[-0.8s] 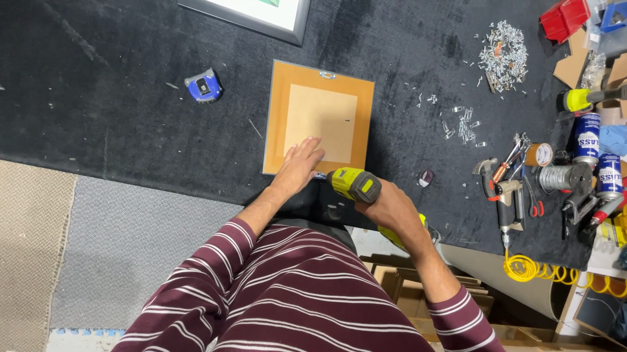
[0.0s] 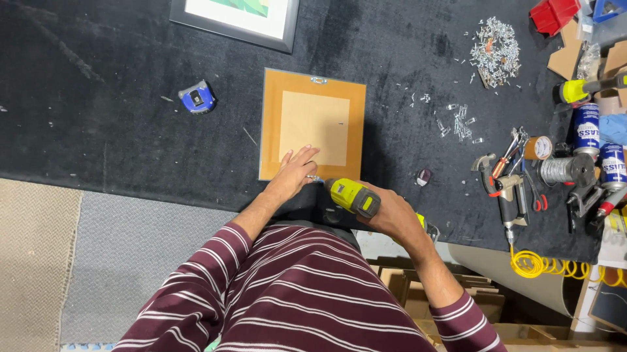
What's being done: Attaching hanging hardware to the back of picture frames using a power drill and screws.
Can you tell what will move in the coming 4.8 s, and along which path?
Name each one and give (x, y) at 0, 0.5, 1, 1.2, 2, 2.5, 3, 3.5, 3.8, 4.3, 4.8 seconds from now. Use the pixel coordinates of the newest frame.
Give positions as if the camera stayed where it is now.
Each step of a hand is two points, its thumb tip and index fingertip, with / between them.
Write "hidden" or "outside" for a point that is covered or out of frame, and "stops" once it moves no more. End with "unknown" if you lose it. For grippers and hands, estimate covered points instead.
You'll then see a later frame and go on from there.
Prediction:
lime green cordless drill with blue bit: (362, 202) (362, 205) (409, 213) (412, 216) (395, 205) (387, 217) (382, 210) (374, 206) (378, 205) (374, 210) (352, 191)
small screw: (340, 124) (340, 124) (340, 124) (337, 127) (321, 142) (313, 156) (300, 152) (296, 157) (299, 153) (301, 156) hidden
left hand: (311, 183)/(314, 175) (310, 179)/(312, 174) (331, 134)/(335, 125) (330, 124)/(336, 126) (320, 143)/(323, 140) (312, 157)/(315, 154) (300, 153)/(303, 149) (299, 153)/(304, 157) (298, 152)/(310, 150) (301, 155)/(305, 151) (293, 173)/(309, 173)
right hand: (355, 219)/(351, 179) (355, 220)/(352, 181) (398, 221)/(405, 205) (403, 223)/(406, 210) (385, 217)/(386, 204) (376, 229)/(380, 211) (371, 222)/(372, 203) (367, 221)/(369, 196) (370, 219)/(374, 194) (361, 216)/(364, 218) (341, 202)/(352, 189)

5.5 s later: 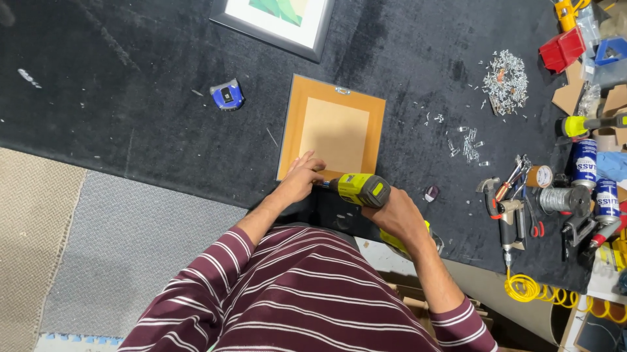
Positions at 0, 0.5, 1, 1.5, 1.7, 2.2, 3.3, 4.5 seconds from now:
lime green cordless drill with blue bit: (369, 198) (367, 198) (361, 200) (361, 199) (361, 199) (360, 199) (357, 200) (464, 209)
left hand: (310, 181)/(326, 182) (310, 180)/(326, 181) (309, 176)/(324, 178) (308, 176)/(323, 176) (308, 175)/(323, 175) (308, 175)/(323, 174) (309, 172)/(323, 173) (329, 223)/(338, 193)
right hand: (358, 209)/(371, 196) (356, 212)/(366, 196) (351, 212)/(358, 197) (350, 208)/(362, 196) (350, 208)/(361, 196) (350, 208)/(363, 195) (349, 209)/(360, 196) (456, 208)/(464, 211)

